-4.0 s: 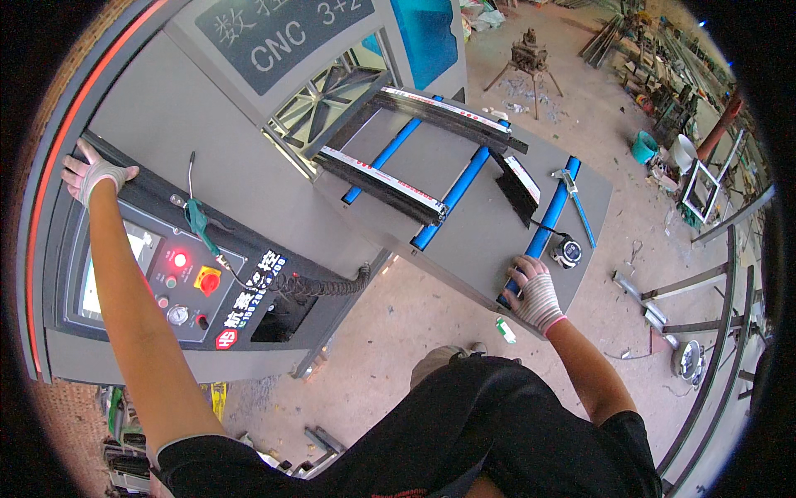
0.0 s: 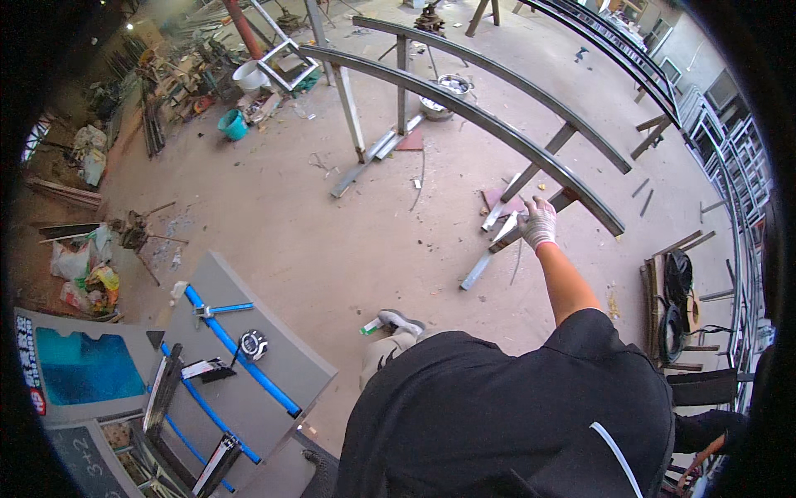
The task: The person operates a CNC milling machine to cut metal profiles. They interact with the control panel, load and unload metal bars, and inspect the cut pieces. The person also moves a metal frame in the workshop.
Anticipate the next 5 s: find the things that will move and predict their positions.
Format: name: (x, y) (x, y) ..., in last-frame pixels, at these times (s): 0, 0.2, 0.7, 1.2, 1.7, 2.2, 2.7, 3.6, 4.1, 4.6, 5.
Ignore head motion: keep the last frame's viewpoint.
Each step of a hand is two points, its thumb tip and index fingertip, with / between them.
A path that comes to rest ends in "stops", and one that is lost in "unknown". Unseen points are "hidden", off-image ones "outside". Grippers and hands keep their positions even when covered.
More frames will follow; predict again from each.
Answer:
dark steel trestle frame: (470, 112) (470, 112) (455, 109) (451, 113) (458, 126) (458, 128) stops
right hand: (518, 218)/(525, 204) (516, 185)/(527, 166) (523, 166)/(535, 148) (522, 171)/(529, 161) (533, 187)/(536, 175) (550, 206)/(551, 203) (550, 207)/(553, 205) (549, 207)/(550, 204) (548, 209)/(550, 205) (548, 204)/(549, 199) (548, 204)/(549, 198)

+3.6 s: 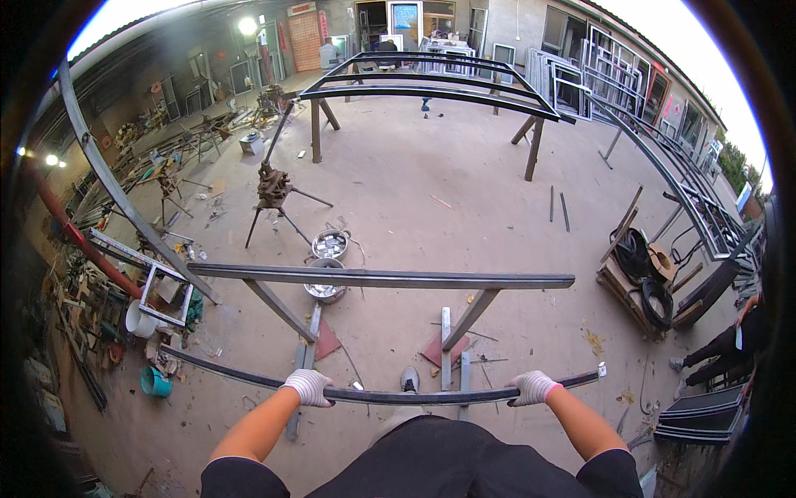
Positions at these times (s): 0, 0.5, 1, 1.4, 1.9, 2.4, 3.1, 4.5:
dark steel trestle frame: (383, 397) (383, 397) (382, 396) (381, 397) (380, 398) (394, 398) (426, 395) (380, 398)
right hand: (511, 406)/(509, 393) (511, 406)/(508, 391) (510, 406)/(506, 390) (509, 406)/(505, 389) (509, 407)/(506, 388) (506, 406)/(502, 389) (502, 403)/(499, 390) (484, 408)/(485, 392)

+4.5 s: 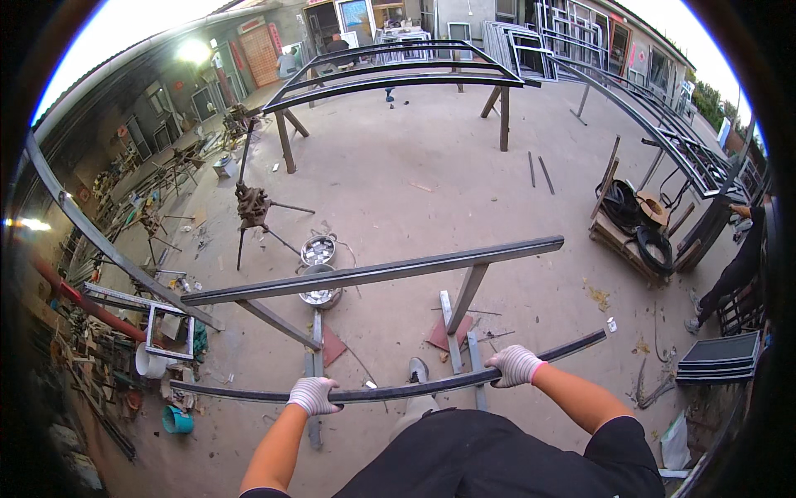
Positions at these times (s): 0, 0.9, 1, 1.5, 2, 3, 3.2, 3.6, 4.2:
dark steel trestle frame: (388, 393) (387, 392) (386, 392) (388, 392) (387, 391) (357, 396) (326, 391) (288, 380) (235, 404)
left hand: (341, 410)/(334, 390) (340, 409)/(333, 389) (340, 409)/(333, 389) (340, 410)/(333, 389) (339, 409)/(334, 387) (358, 409)/(329, 388) (384, 443)/(357, 431) outside outside
right hand: (493, 385)/(492, 370) (480, 387)/(481, 366) (479, 387)/(480, 366) (479, 388)/(481, 365) (476, 389)/(480, 366) (425, 395)/(426, 371) (407, 389)/(400, 363) (363, 376)/(354, 359) (398, 437)/(373, 428)

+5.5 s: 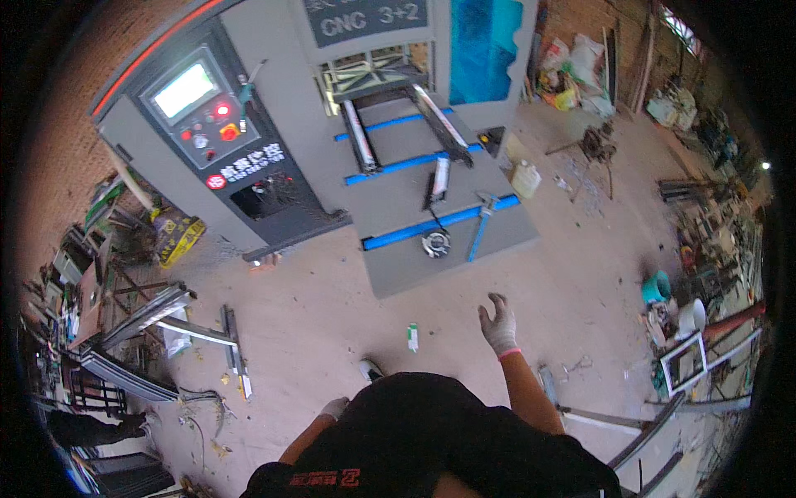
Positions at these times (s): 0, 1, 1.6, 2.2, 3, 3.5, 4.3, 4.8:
left hand: (355, 410)/(348, 408) (315, 374)/(312, 377) (334, 377)/(329, 377) (343, 385)/(338, 386) (345, 381)/(339, 381) (340, 383)/(336, 383) (341, 382)/(336, 383) (345, 381)/(342, 379)
right hand: (482, 309)/(491, 296) (383, 298)/(389, 299) (364, 292)/(380, 295) (364, 302)/(372, 298) (365, 309)/(368, 299) (363, 306)/(370, 297) (366, 301)/(370, 296) (366, 299)/(369, 295)

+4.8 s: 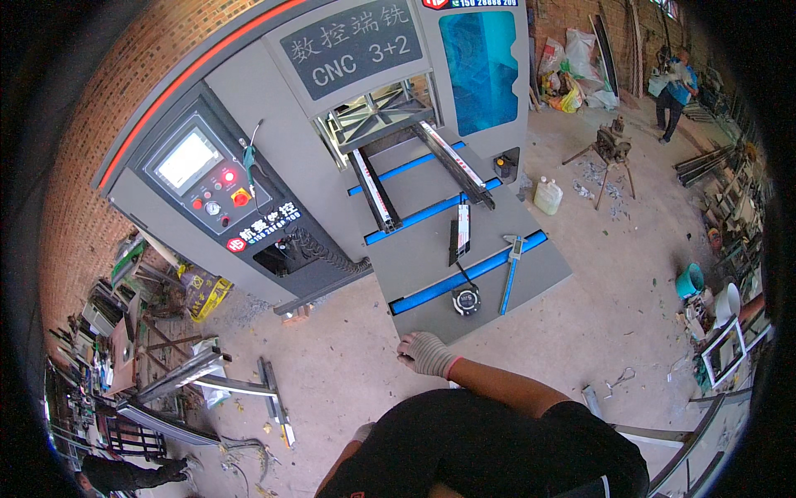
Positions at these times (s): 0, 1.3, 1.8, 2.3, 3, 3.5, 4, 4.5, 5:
right hand: (400, 359)/(403, 354) (398, 360)/(402, 354) (390, 347)/(404, 347) (402, 330)/(417, 335) (412, 324)/(423, 327) (398, 220)/(403, 218) (394, 202)/(408, 191) (384, 203)/(397, 192) (373, 204)/(395, 194)

